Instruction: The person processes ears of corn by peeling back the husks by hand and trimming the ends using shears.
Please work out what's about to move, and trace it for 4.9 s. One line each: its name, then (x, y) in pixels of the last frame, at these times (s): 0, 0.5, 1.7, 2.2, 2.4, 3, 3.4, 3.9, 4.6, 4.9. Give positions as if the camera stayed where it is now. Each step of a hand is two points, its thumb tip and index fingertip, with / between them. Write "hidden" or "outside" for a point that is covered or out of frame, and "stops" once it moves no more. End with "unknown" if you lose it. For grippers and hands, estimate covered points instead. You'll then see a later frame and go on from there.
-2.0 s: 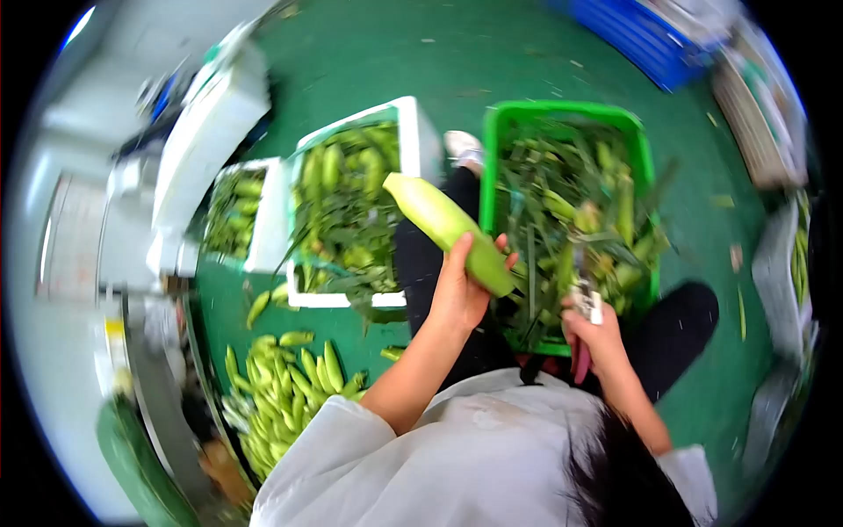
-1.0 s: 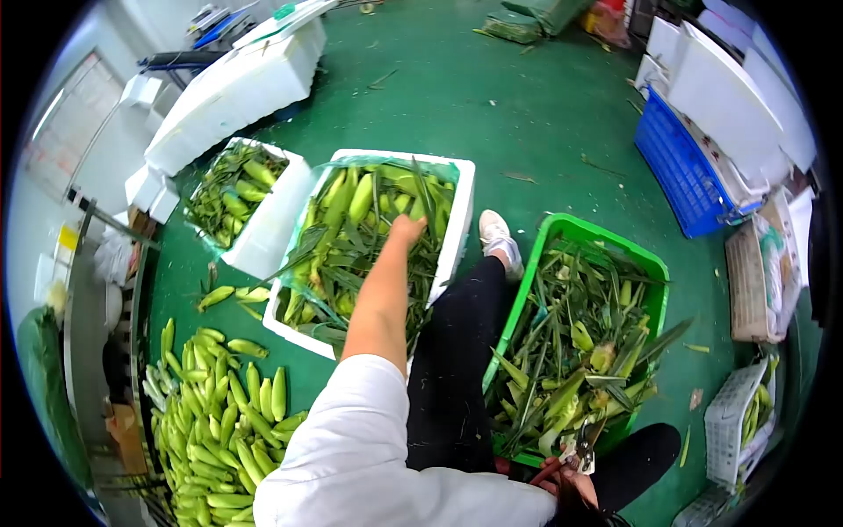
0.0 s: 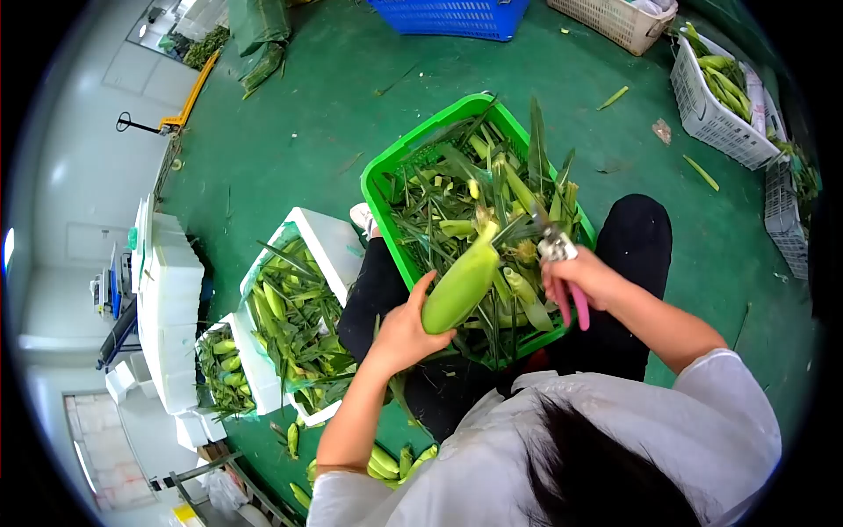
pruning shears with pink handles: (558, 253) (527, 320) (551, 321) (520, 284) (530, 300) (422, 325) (485, 328) (541, 322) (510, 277) (538, 275)
ear of corn: (461, 283) (460, 281) (462, 337) (474, 313) (471, 328) (335, 447) hidden hidden hidden hidden
ear of corn: hidden hidden hidden hidden hidden hidden hidden (311, 268) (436, 272) (460, 290)
left hand: (449, 331)/(435, 277) (449, 286)/(453, 273) (462, 365)/(476, 312) (479, 327)/(462, 291) (496, 352)/(490, 300) (365, 460)/(363, 457) outside (320, 263)/(324, 272) (427, 332)/(399, 283) (455, 346)/(443, 303)
right hand: (546, 267)/(545, 271) (515, 344)/(516, 298) (545, 353)/(529, 326) (503, 310)/(494, 288) (500, 330)/(493, 302) (419, 346)/(407, 328) (483, 344)/(474, 330) (538, 335)/(530, 320) (495, 301)/(500, 242) (528, 296)/(530, 292)

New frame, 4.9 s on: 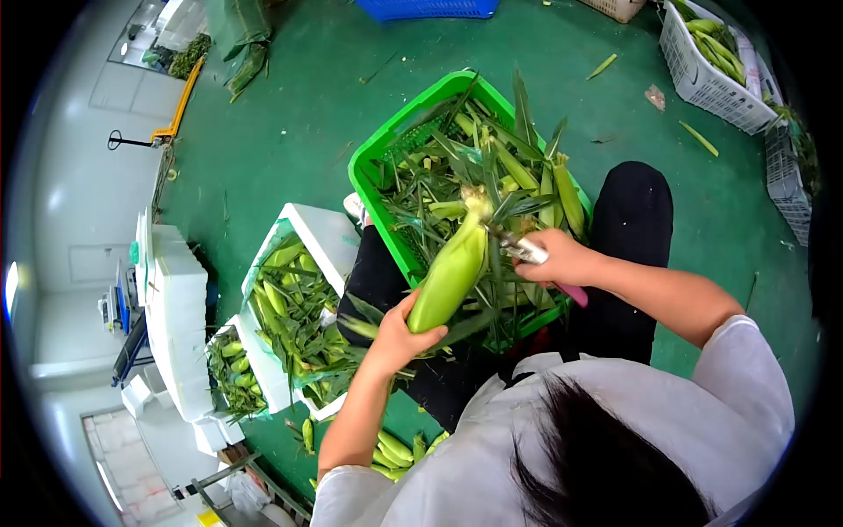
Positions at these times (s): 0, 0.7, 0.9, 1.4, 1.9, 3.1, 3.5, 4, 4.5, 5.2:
pruning shears with pink handles: (529, 252) (520, 297) (544, 266) (520, 285) (532, 303) (515, 287) (512, 313) (459, 192) (466, 199) (503, 280)
ear of corn: (449, 273) (449, 269) (437, 282) (452, 321) (470, 334) (384, 369) outside hidden hidden hidden
ear of corn: hidden hidden hidden hidden hidden hidden hidden (253, 311) (288, 311) (411, 298)
left hand: (448, 331)/(433, 287) (446, 271)/(443, 256) (411, 272)/(442, 247) (465, 333)/(456, 295) (486, 348)/(489, 316) (363, 369)/(402, 339) outside (261, 318)/(262, 315) (285, 293)/(287, 304) (416, 321)/(429, 284)
right hand: (520, 274)/(522, 269) (508, 330)/(500, 285) (533, 293)/(531, 262) (513, 318)/(497, 263) (518, 337)/(513, 314) (506, 300)/(499, 294) (520, 337)/(512, 318) (466, 195)/(455, 179) (471, 204)/(476, 187) (496, 318)/(488, 257)

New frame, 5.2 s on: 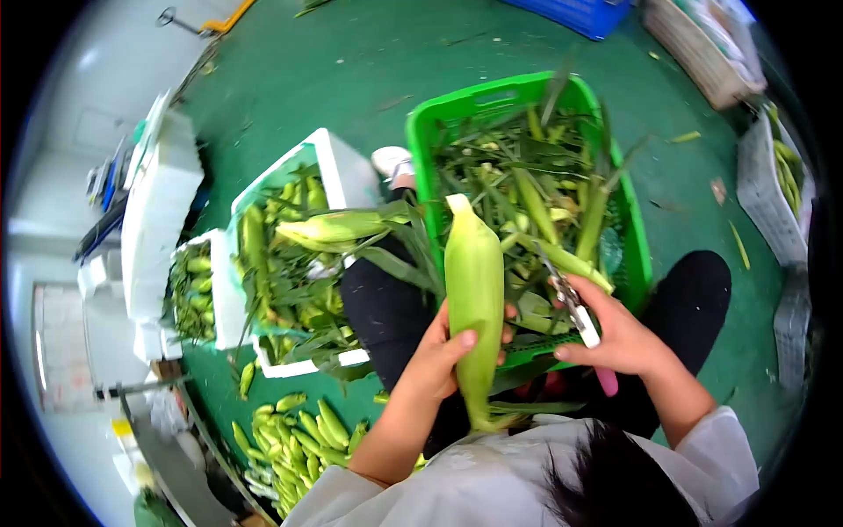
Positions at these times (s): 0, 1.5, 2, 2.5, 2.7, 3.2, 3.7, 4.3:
pruning shears with pink handles: (578, 316) (583, 358) (611, 328) (596, 340) (553, 329) (520, 337) (554, 353) (607, 328)
ear of corn: (474, 300) (510, 360) (533, 344) (497, 355) (486, 374) hidden hidden hidden
ear of corn: (336, 227) (336, 227) (336, 227) (336, 227) (336, 227) (336, 227) (361, 218) (514, 309)
left hand: (473, 334)/(489, 288) (510, 347)/(528, 361) (536, 372)/(534, 317) (481, 382)/(525, 314) (504, 400)/(493, 345) (327, 516)/(311, 511) (339, 232)/(346, 202) (491, 282)/(539, 297)
right hand: (558, 358)/(564, 282) (568, 394)/(559, 326) (584, 352)/(580, 332) (562, 370)/(549, 338) (515, 367)/(514, 341) (509, 356)/(504, 341) (545, 370)/(531, 354) (587, 358)/(613, 294)

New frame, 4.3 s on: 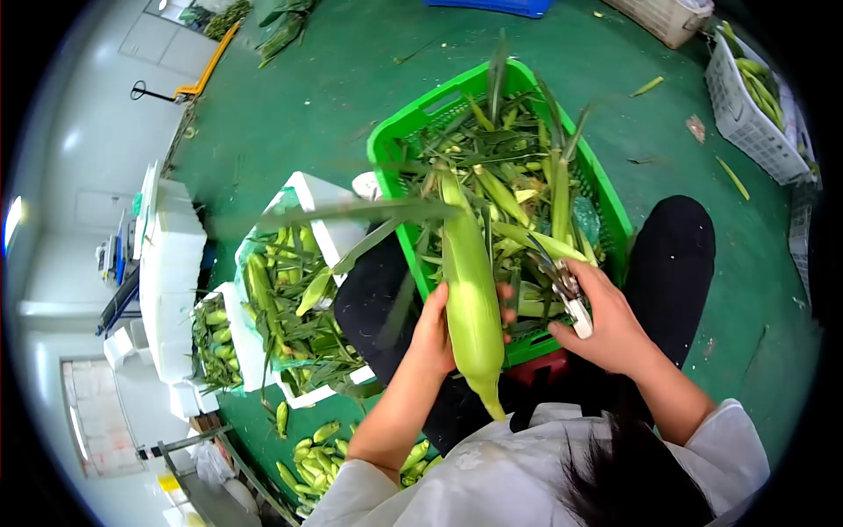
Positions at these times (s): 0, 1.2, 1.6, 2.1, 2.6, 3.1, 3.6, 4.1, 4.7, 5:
pruning shears with pink handles: (570, 295) (554, 286) (551, 342) (548, 315) (521, 356) (521, 327) (542, 366) (534, 295) (534, 290) (586, 236)
ear of corn: (472, 296) (460, 339) (464, 312) (478, 331) (386, 279) (419, 290) (440, 277) (430, 281) (441, 302) (380, 385)
left hand: (436, 275)/(492, 280) (439, 330)/(483, 328) (453, 324)/(475, 293) (456, 323)/(508, 324) (353, 282)/(365, 251) (377, 291)/(410, 269) (386, 282)/(423, 264) (386, 277)/(416, 263) (405, 295)/(433, 274) (345, 385)/(366, 337)
right hand: (556, 330)/(568, 259) (543, 319)/(533, 311) (537, 377)/(520, 343) (533, 344)/(515, 322) (500, 387)/(495, 343) (499, 351)/(510, 319) (529, 405)/(526, 357) (518, 328)/(521, 300) (516, 321)/(509, 295) (569, 245)/(584, 209)

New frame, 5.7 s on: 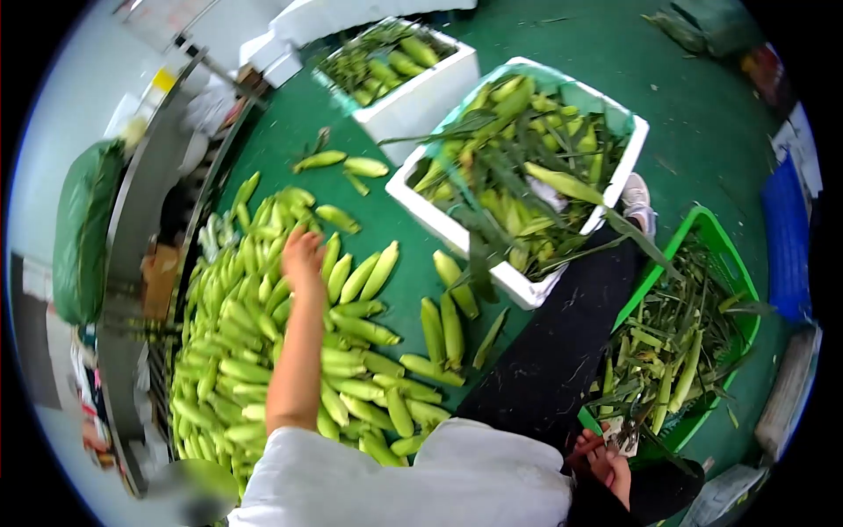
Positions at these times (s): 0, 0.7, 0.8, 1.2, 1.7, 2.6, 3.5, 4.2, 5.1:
pruning shears with pink handles: (616, 437) (636, 439) (645, 426) (676, 408) (683, 424) (733, 414) (683, 445) (686, 459) (712, 437)
ear of corn: (508, 105) (522, 101) (526, 104) (638, 210) (706, 388) (720, 401) (699, 407) (681, 435) (700, 423)
left hand: (300, 237)/(300, 228) (513, 133)/(496, 117) (518, 135)/(501, 117) (573, 258)/(600, 210) (640, 371)/(689, 373) (694, 419)/(682, 393) (682, 405)/(674, 395) (686, 415)/(651, 437) (651, 408)/(691, 392)
right hand: (612, 452)/(605, 425) (620, 450)/(612, 446) (640, 440)/(614, 431) (655, 423)/(671, 388) (670, 432)/(685, 407) (721, 417)/(733, 406) (668, 456)/(689, 427) (672, 473)/(673, 456) (701, 441)/(701, 430)

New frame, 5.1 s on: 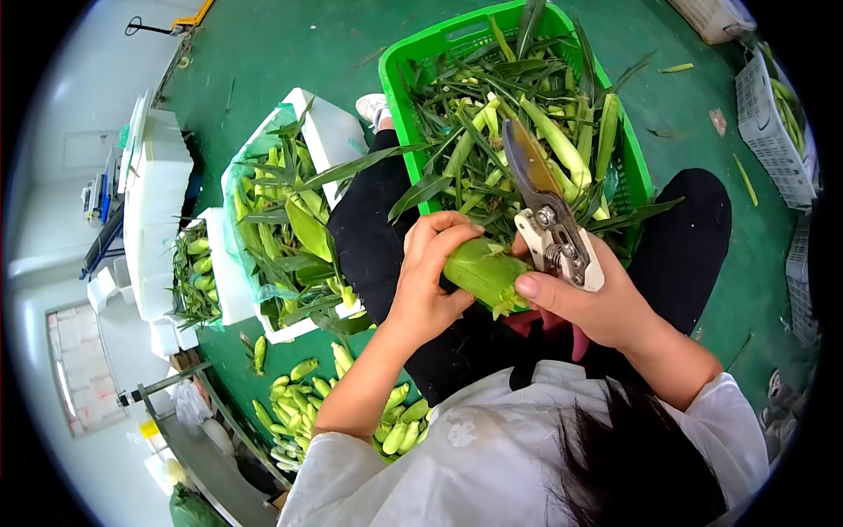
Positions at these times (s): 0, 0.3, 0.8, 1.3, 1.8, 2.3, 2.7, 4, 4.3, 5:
pruning shears with pink handles: (556, 237) (559, 254) (455, 281) (501, 301) (511, 301) (490, 260) (538, 309) (520, 272) (542, 328) (480, 245)
ear of corn: (485, 273) (469, 293) (322, 398) hidden hidden hidden hidden hidden hidden hidden
ear of corn: (311, 232) (311, 232) (311, 232) (311, 232) (285, 247) (427, 266) (468, 306) (414, 242) (376, 282) (405, 284)
left hand: (478, 284)/(477, 230) (490, 343)/(505, 253) (351, 418)/(342, 413) (270, 363)/(269, 353) (301, 247)/(291, 235) (428, 296)/(403, 255) (445, 329)/(448, 270) (351, 246)/(387, 215) (352, 238)/(400, 218) (388, 291)/(422, 258)
right hand: (523, 280)/(522, 255) (514, 297)/(509, 263) (445, 312)/(439, 284) (500, 322)/(489, 306) (501, 348)/(484, 285) (480, 297)/(476, 238) (530, 354)/(501, 294) (501, 315)/(507, 263) (559, 359)/(506, 353) (460, 277)/(459, 250)

